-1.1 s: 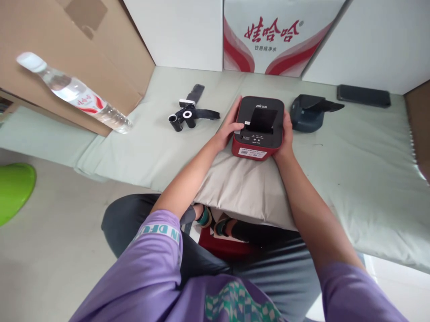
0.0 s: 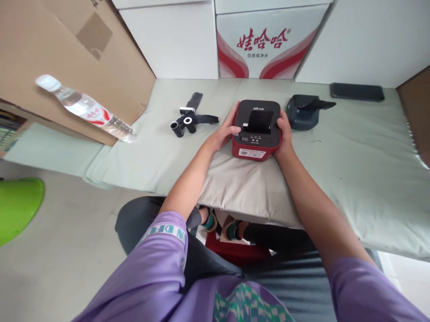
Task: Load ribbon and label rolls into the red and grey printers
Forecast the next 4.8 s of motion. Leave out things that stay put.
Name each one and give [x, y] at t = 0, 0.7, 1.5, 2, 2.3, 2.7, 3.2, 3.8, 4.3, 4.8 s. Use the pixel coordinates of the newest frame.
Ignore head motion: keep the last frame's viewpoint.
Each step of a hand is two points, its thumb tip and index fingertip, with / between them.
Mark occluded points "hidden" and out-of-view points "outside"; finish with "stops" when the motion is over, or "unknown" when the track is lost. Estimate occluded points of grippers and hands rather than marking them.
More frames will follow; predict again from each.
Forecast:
left hand: [241, 128]/[244, 100] [242, 128]/[247, 103] [240, 127]/[248, 106] [238, 132]/[249, 111] [236, 132]/[247, 106] [237, 130]/[248, 106] [235, 117]/[247, 101] [239, 133]/[247, 100] [241, 132]/[247, 100] [239, 132]/[250, 102]

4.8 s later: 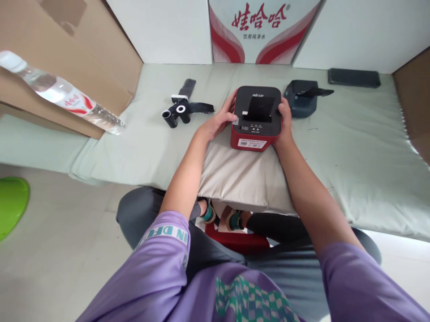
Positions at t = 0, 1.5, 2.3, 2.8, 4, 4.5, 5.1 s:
left hand: [237, 119]/[248, 87] [235, 115]/[243, 91] [225, 137]/[236, 123] [231, 138]/[236, 118] [230, 141]/[235, 121] stops

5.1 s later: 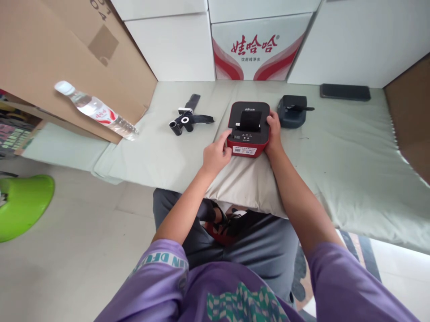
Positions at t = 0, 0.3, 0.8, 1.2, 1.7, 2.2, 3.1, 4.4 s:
black roll with white core: hidden hidden [249, 120] [249, 120] [249, 120] [249, 120] [251, 118] [220, 104]
left hand: [224, 149]/[229, 131] [222, 140]/[230, 134] [221, 138]/[230, 134] [221, 138]/[231, 135] [222, 138]/[232, 135] [219, 141]/[232, 133] [240, 120]/[249, 109] [216, 107]/[208, 101]

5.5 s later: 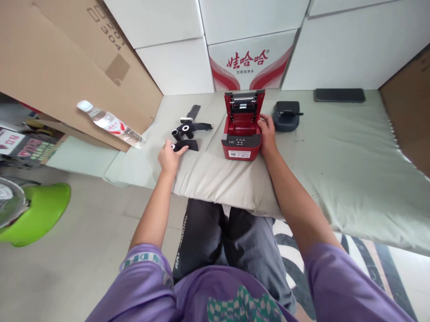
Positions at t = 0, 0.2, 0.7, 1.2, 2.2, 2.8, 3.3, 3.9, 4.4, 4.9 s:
red and black printer: [242, 131] [242, 130] [242, 131] [242, 131] [241, 135] [241, 135] [242, 135] [241, 136] [243, 87] [244, 97]
black roll with white core: [187, 131] [187, 131] [187, 129] [184, 113] [244, 130] [240, 132] hidden hidden hidden hidden
left hand: [186, 147]/[176, 147] [182, 146]/[172, 142] [192, 133]/[185, 130] [185, 109]/[183, 108] [244, 132]/[244, 136] [237, 133]/[239, 133] [229, 123]/[229, 115] [224, 130]/[230, 126] unknown

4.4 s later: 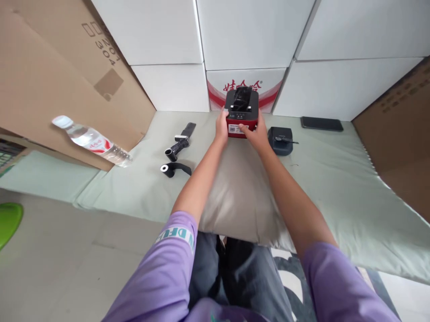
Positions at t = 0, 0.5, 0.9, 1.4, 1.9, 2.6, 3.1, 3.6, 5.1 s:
small grey printer: [281, 140] [281, 140] [280, 139] [251, 155] [251, 157] [244, 161] [237, 162] [238, 166] [236, 159]
black roll with printed tail: hidden hidden hidden hidden hidden hidden [239, 158] [240, 159] [186, 153]
right hand: [238, 127]/[251, 106] [252, 144]/[255, 137] [267, 147]/[293, 141] [240, 164]/[259, 155] [239, 168]/[259, 154] [235, 174]/[252, 160] [230, 178]/[245, 166] [229, 179]/[243, 164] [229, 177]/[246, 160]

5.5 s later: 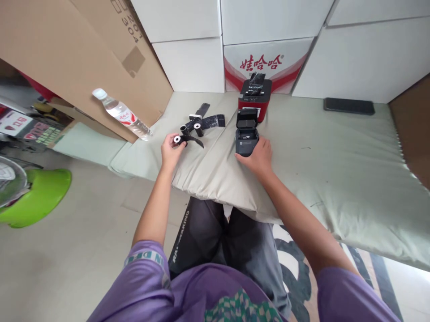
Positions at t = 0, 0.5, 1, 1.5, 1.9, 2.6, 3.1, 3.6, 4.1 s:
small grey printer: [247, 136] [246, 139] [247, 139] [246, 138] [247, 138] [247, 140] [247, 140] [282, 128] [293, 118]
black roll with white core: [179, 140] [245, 128] [246, 131] [248, 132] [249, 132] hidden hidden hidden hidden
left hand: [188, 144]/[179, 136] [249, 131]/[253, 119] [252, 131]/[247, 127] [252, 132]/[252, 136] [244, 136]/[244, 138] [241, 129]/[244, 126] [244, 136]/[245, 127] [240, 127]/[243, 125] [244, 131]/[246, 128]
right hand: [237, 155]/[255, 140] [237, 155]/[254, 139] [237, 154]/[255, 138] [237, 154]/[255, 138] [236, 153]/[254, 139] [236, 152]/[256, 135] [236, 151]/[260, 134] [269, 137]/[293, 127] [287, 124]/[315, 114]

